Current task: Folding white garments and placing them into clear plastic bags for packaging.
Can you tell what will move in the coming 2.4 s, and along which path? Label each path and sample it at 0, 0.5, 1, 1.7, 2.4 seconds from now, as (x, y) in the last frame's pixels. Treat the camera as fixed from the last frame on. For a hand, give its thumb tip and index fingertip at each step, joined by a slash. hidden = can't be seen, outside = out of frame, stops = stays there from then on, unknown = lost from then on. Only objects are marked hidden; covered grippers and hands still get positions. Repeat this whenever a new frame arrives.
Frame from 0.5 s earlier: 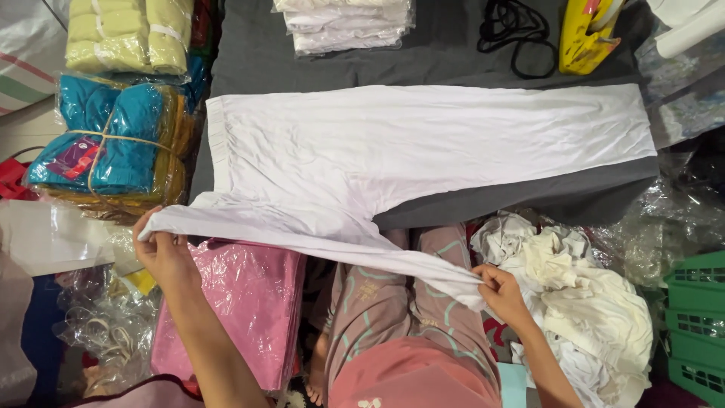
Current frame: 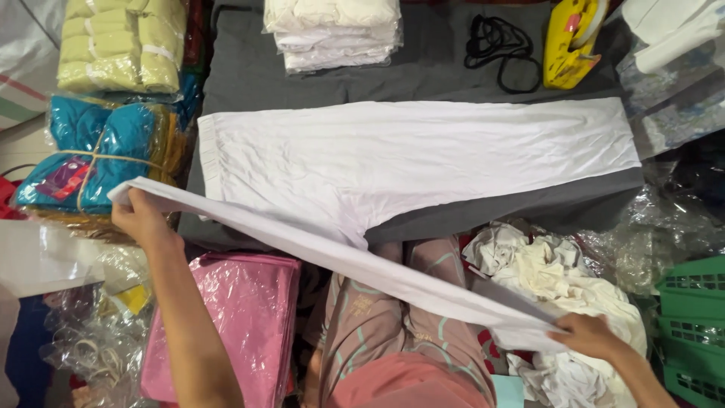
white trousers: (379, 181) (406, 161) (407, 162) (417, 164) (408, 176)
left hand: (135, 192)/(136, 181) (194, 114)/(184, 115) (200, 122)/(180, 129) (325, 162)/(312, 137) (352, 214)/(359, 190)
right hand: (548, 334)/(565, 343) (718, 164)/outside (616, 108)/(643, 111) (699, 158)/(695, 155) (689, 165)/(691, 164)

